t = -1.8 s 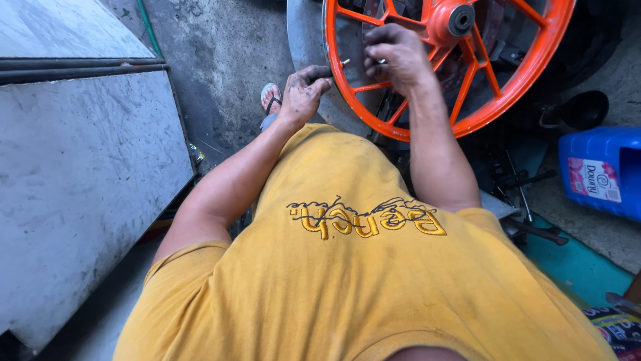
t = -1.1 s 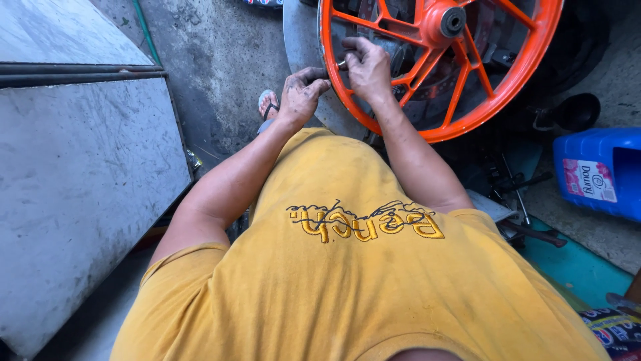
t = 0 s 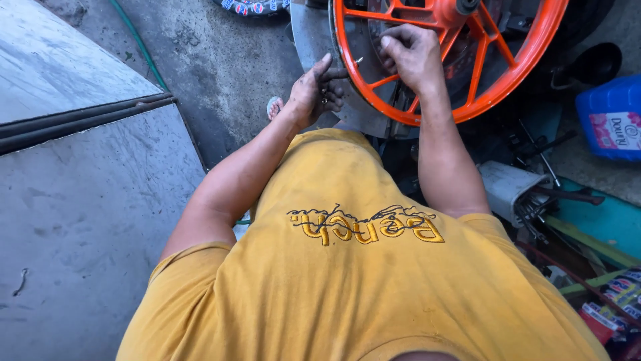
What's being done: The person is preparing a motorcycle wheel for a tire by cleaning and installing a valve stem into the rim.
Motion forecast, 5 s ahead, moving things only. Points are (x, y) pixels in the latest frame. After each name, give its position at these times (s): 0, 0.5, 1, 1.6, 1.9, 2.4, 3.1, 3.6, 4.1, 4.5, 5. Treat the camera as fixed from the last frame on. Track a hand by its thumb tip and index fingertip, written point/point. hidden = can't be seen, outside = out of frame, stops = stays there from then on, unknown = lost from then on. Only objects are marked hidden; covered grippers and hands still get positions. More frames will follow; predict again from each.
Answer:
left hand: (327, 54)/(347, 74) (295, 48)/(333, 72) (331, 73)/(339, 70) (349, 88)/(352, 65) (350, 89)/(351, 64) (352, 80)/(351, 61) (355, 80)/(353, 61) (355, 79)/(353, 60) (355, 81)/(353, 60) (361, 82)/(355, 61) (362, 82)/(356, 64)
right hand: (385, 40)/(381, 39) (305, 99)/(304, 85) (371, 52)/(375, 49) (361, 64)/(363, 54) (360, 60)/(363, 55) (362, 54)/(357, 45) (365, 58)/(359, 48) (361, 51)/(359, 48) (359, 35)/(363, 48) (369, 34)/(364, 31) (365, 33)/(366, 47)

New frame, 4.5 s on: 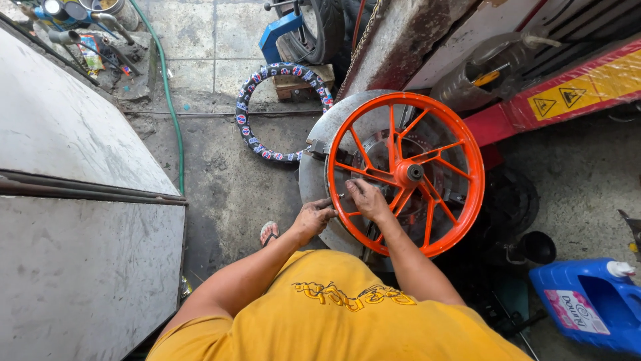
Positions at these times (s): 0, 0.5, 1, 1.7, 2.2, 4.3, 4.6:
small metal valve stem with nut: (340, 196) (341, 196) (341, 196) (337, 197) (335, 192) (407, 217) hidden
right hand: (347, 184)/(344, 182) (344, 182)/(345, 192) (345, 178)/(344, 182) (337, 199)/(340, 206) (332, 192)/(341, 190) unknown

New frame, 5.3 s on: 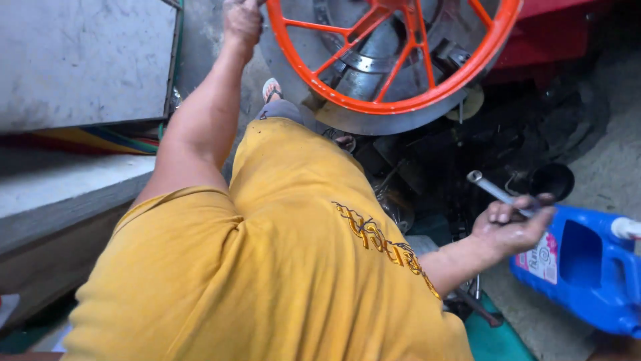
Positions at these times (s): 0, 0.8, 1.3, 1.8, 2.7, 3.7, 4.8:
silver combination wrench: (503, 196) (302, 6) outside outside outside (275, 12) outside
left hand: (256, 0)/(254, 9) outside/(260, 3) outside outside/(279, 4) (269, 3)/(274, 8) (270, 3)/(275, 10) (269, 0)/(270, 5)
right hand: (553, 212)/(544, 197) (295, 3)/outside outside outside outside (265, 1)/outside outside

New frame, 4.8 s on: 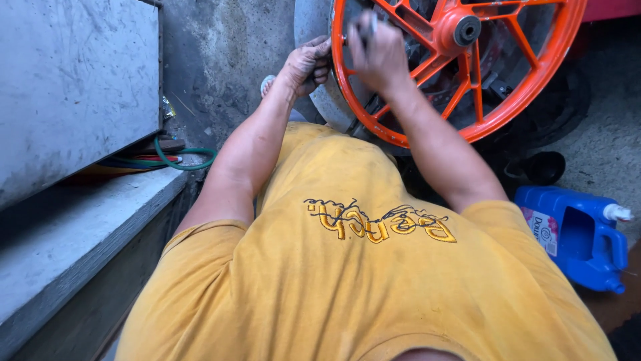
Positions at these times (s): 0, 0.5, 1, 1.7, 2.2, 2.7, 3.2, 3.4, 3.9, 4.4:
silver combination wrench: (365, 29) (365, 65) (359, 55) (351, 43) (410, 57) (367, 63) (371, 14) (370, 53) (351, 5) (363, 67)
left hand: (333, 40)/(331, 43) (333, 39)/(329, 39) (313, 33)/(313, 24) (336, 48)/(336, 43) (326, 46)/(326, 41) (330, 39)/(331, 43) (332, 38)/(337, 41) (332, 40)/(338, 42) (332, 39)/(340, 43) (333, 42)/(332, 47)
right hand: (351, 41)/(350, 39) (355, 58)/(353, 48) unknown

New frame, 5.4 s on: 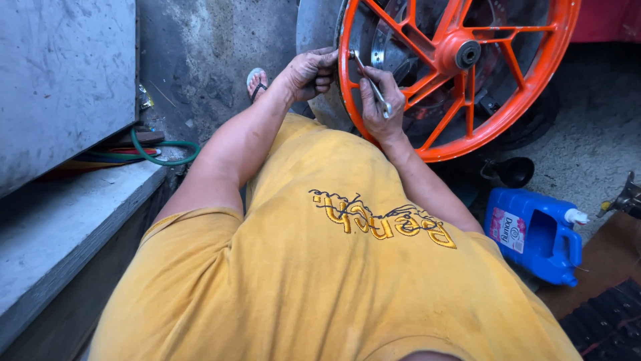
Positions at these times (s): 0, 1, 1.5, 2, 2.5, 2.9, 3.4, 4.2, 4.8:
silver combination wrench: (373, 84) (374, 67) (381, 76) (376, 28) (363, 88) (373, 32) (363, 18) (372, 17) (361, 20)
left hand: (339, 52)/(339, 57) (338, 54)/(341, 58) (340, 56)/(334, 45) (339, 60)/(341, 46) (339, 59)/(340, 47) (338, 58)/(337, 47) (335, 60)/(337, 51) stops
right hand: (364, 80)/(365, 71) (356, 59)/(358, 53) (366, 65)/(368, 63) (356, 27)/(363, 32) (354, 80)/(355, 69) (362, 30)/(369, 37) (357, 18)/(363, 27) (361, 21)/(370, 33) (356, 16)/(367, 18)

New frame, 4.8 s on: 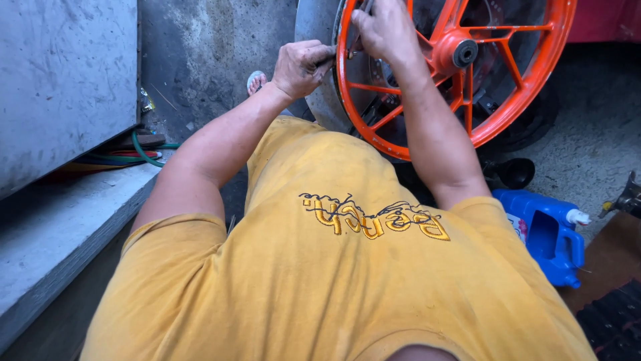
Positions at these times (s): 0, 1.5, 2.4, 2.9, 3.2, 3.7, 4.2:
silver combination wrench: (363, 18) (364, 10) (376, 48) (383, 73) (372, 31) (382, 80) hidden

